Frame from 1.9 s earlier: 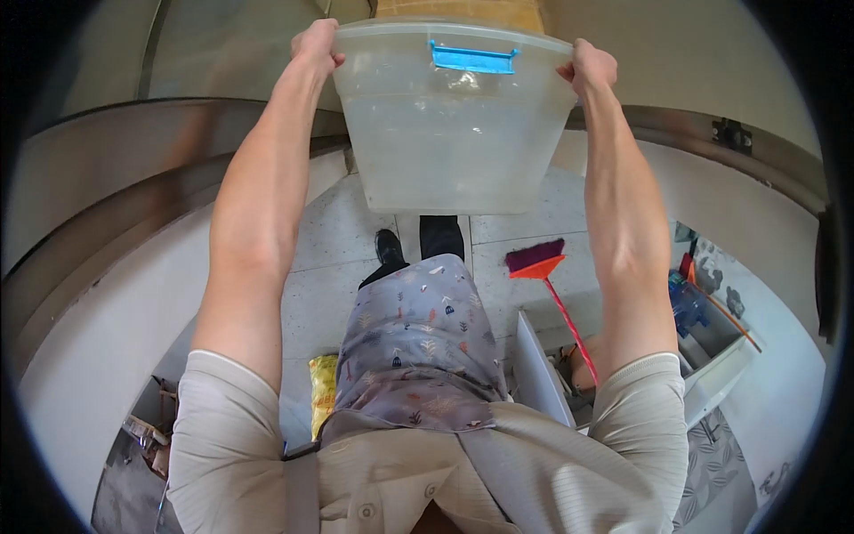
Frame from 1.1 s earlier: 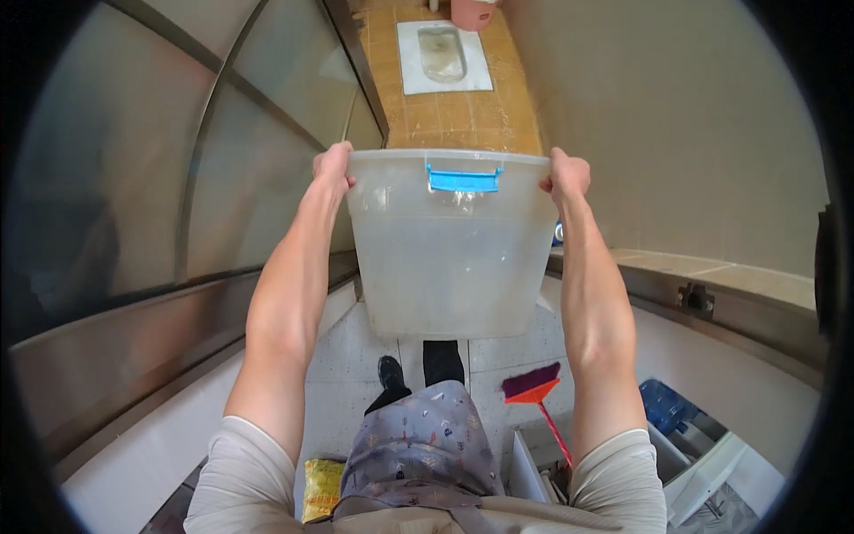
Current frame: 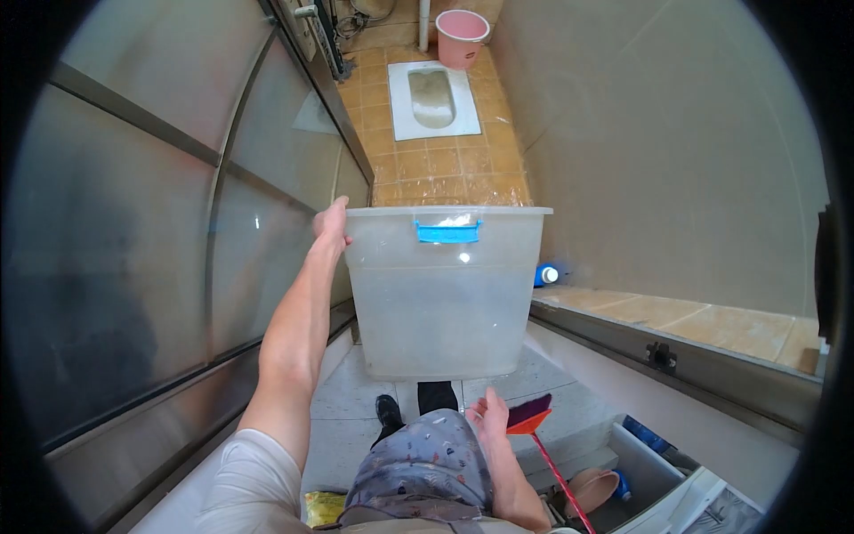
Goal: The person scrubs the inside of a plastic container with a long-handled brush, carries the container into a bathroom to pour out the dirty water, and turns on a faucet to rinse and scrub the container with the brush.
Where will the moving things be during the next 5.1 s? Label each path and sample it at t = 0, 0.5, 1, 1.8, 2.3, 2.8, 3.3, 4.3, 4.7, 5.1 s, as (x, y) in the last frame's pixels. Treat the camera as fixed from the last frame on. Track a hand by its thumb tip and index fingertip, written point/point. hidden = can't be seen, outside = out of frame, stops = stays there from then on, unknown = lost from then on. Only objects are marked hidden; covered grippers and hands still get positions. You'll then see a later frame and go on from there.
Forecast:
clear plastic container with blue latches: (444, 291) (450, 289) (446, 225) (451, 191) (452, 188) (457, 186) (456, 183) stops
left hand: (344, 200)/(345, 214) (360, 199)/(340, 201) (404, 144)/(390, 144) (412, 118)/(400, 111) (408, 121)/(394, 112) (409, 123)/(397, 112) (409, 120)/(396, 108) stops
right hand: (491, 387)/(486, 392) (476, 369)/(467, 370) (480, 328)/(471, 324) (491, 299)/(479, 293) (498, 294)/(487, 288) (495, 292)/(485, 285) (496, 286)/(485, 279) stops

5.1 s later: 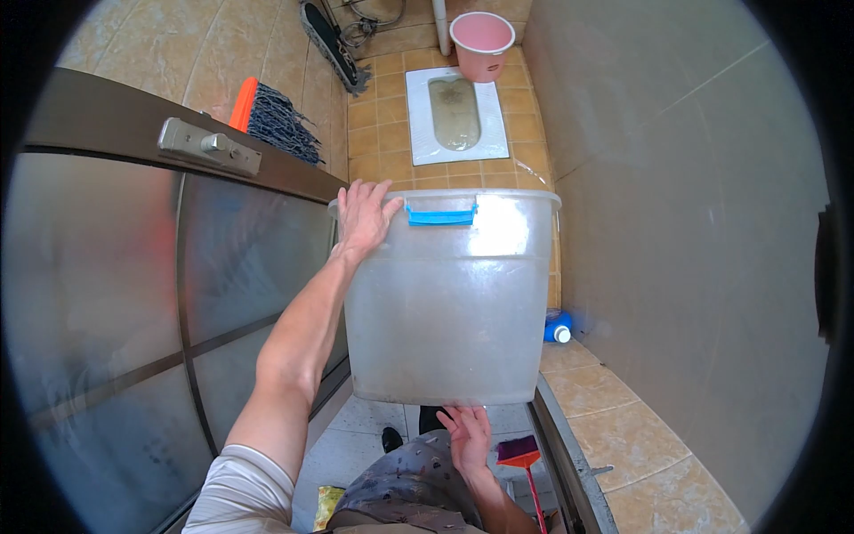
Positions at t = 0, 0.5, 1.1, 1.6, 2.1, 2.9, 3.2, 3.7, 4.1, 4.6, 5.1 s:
clear plastic container with blue latches: (447, 296) (447, 295) (448, 291) (447, 290) (448, 289) (444, 299) (444, 318) (433, 361) (434, 389) (427, 447) (430, 460)
left hand: (399, 203)/(386, 182) (399, 200)/(387, 178) (402, 195)/(390, 175) (402, 194)/(390, 174) (401, 193)/(390, 172) (401, 204)/(389, 182) (400, 230)/(388, 208) (386, 308)/(376, 287) (380, 371)/(375, 353) (381, 481)/(378, 476) (390, 500)/(387, 494)
right hand: (467, 411)/(464, 395) (464, 410)/(463, 395) (464, 407)/(465, 392) (457, 405)/(458, 393) (445, 407)/(440, 402) (445, 414)/(438, 409) (446, 425)/(439, 422) (431, 443)/(426, 440) (438, 458)/(436, 454) (433, 497)/(436, 493) (453, 514)/(455, 510)

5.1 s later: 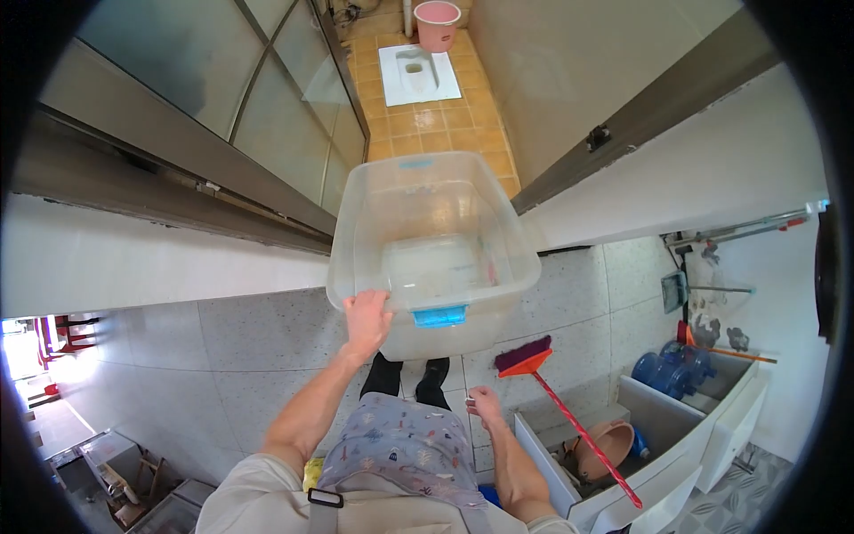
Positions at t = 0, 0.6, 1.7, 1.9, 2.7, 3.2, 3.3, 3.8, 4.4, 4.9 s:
clear plastic container with blue latches: (431, 250) (434, 265) (436, 273) (432, 281) (398, 308) (401, 313) (401, 313) (402, 307) (419, 300) (420, 302)
left hand: (391, 313)/(387, 297) (398, 355)/(400, 345) (401, 368)/(405, 361) (394, 375)/(400, 368) (294, 373)/(300, 362) (298, 389)/(298, 377) (310, 391)/(307, 380) (338, 366)/(338, 368) (346, 370)/(342, 366) (353, 389)/(340, 374)
right hand: (469, 390)/(470, 390) (462, 379)/(457, 380) (455, 353)/(460, 355) (444, 360)/(457, 362) (390, 401)/(392, 401) (380, 444)/(388, 441) (385, 444)/(393, 443) (405, 396)/(408, 399) (555, 445)/(565, 438) (581, 450)/(586, 450)

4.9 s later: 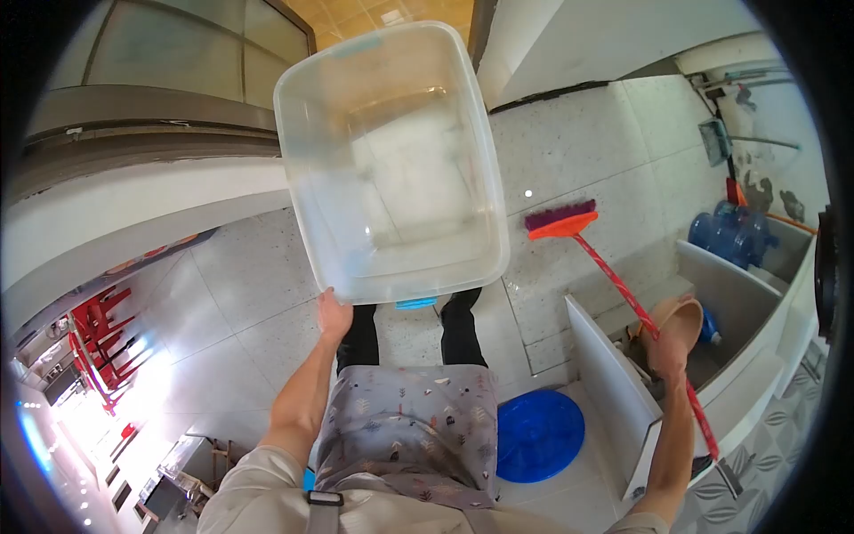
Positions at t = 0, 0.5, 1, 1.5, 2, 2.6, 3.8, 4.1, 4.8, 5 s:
clear plastic container with blue latches: (394, 166) (377, 173) (379, 167) (378, 165) (375, 161) (374, 160) (366, 166) (371, 168) (360, 75) (392, 40)
red long-handled brush with purple bristles: (632, 302) (508, 260) (426, 211) (437, 216) (409, 221) (418, 219) (473, 305) (472, 319) (467, 259) (459, 215)
left hand: (347, 304)/(329, 289) (378, 308)/(380, 293) (386, 299)/(391, 283) (388, 301)/(393, 287) (387, 294)/(391, 281) (387, 298)/(392, 286) (380, 293)/(385, 278) (380, 305)/(378, 308) (344, 180)/(358, 183) (366, 177)/(366, 176)
right hand: (655, 341)/(661, 341) (524, 439)/(537, 418) (409, 240)/(417, 234) (412, 228)/(418, 217) (398, 231)/(403, 224) (396, 234)/(406, 219) (465, 389)/(477, 373) (485, 413)/(495, 398) (502, 383)/(512, 361) (486, 347)/(499, 321)

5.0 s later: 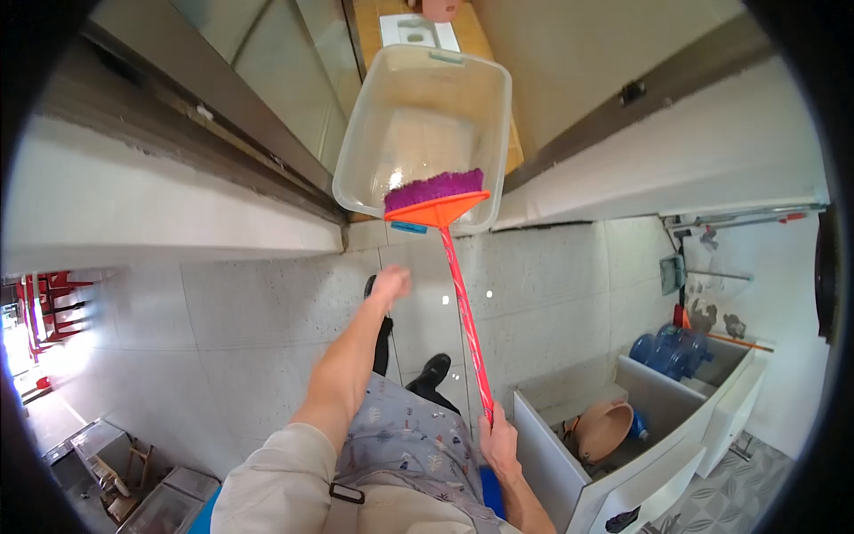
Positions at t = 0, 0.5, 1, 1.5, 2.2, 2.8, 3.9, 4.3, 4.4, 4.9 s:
red long-handled brush with purple bristles: (468, 320) (499, 203) (544, 112) (529, 82) (493, 27) (513, 20) outside outside stops
left hand: (404, 271)/(398, 266) (346, 259)/(343, 256) (332, 183)/(325, 181) (320, 187)/(315, 189) (380, 121)/(375, 125) (419, 48)/(411, 54) outside outside outside outside
right hand: (484, 416)/(493, 401) (495, 292)/(502, 280) (543, 184)/(558, 165) (531, 131)/(539, 127) (508, 48)/(507, 46) (549, 47)/(543, 44) (507, 8)/(503, 4) outside outside outside

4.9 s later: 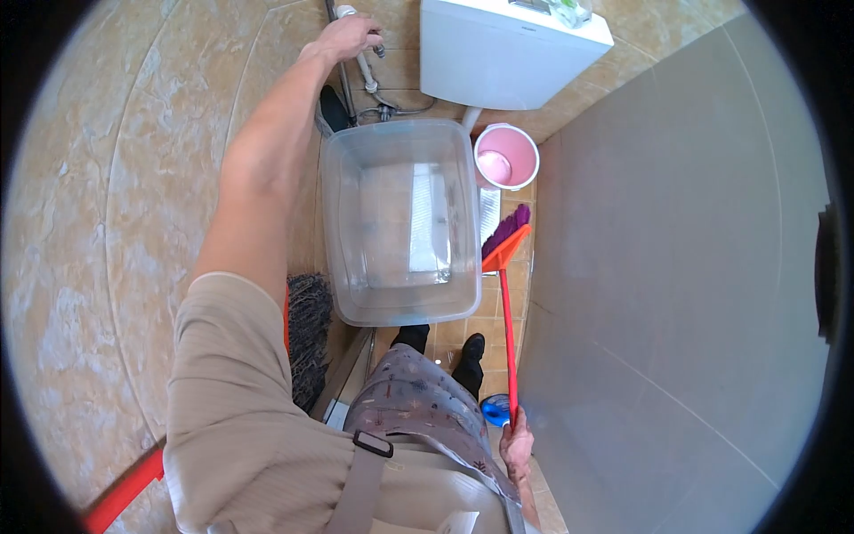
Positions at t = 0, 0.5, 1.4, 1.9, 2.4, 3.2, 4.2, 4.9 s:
red long-handled brush with purple bristles: (508, 320) (519, 307) (483, 322) (427, 295) (417, 280) (410, 269) (404, 268) (417, 309)
metal faucet handle: (375, 36) (364, 32) (358, 29) (355, 27) (355, 27) (355, 27) hidden hidden
left hand: (381, 34)/(376, 22) (374, 25)/(358, 27) (394, 409)/(389, 408) (438, 379)/(449, 381) (442, 375)/(439, 381) (446, 355)/(442, 359) (430, 331)/(424, 339) (435, 383)/(427, 386)
right hand: (509, 426)/(522, 407) (515, 425)/(530, 408) (488, 335)/(485, 332) (423, 310)/(423, 304) (415, 306)/(416, 296) (411, 288)/(412, 279) (405, 280)/(408, 280) (417, 321)/(421, 324)

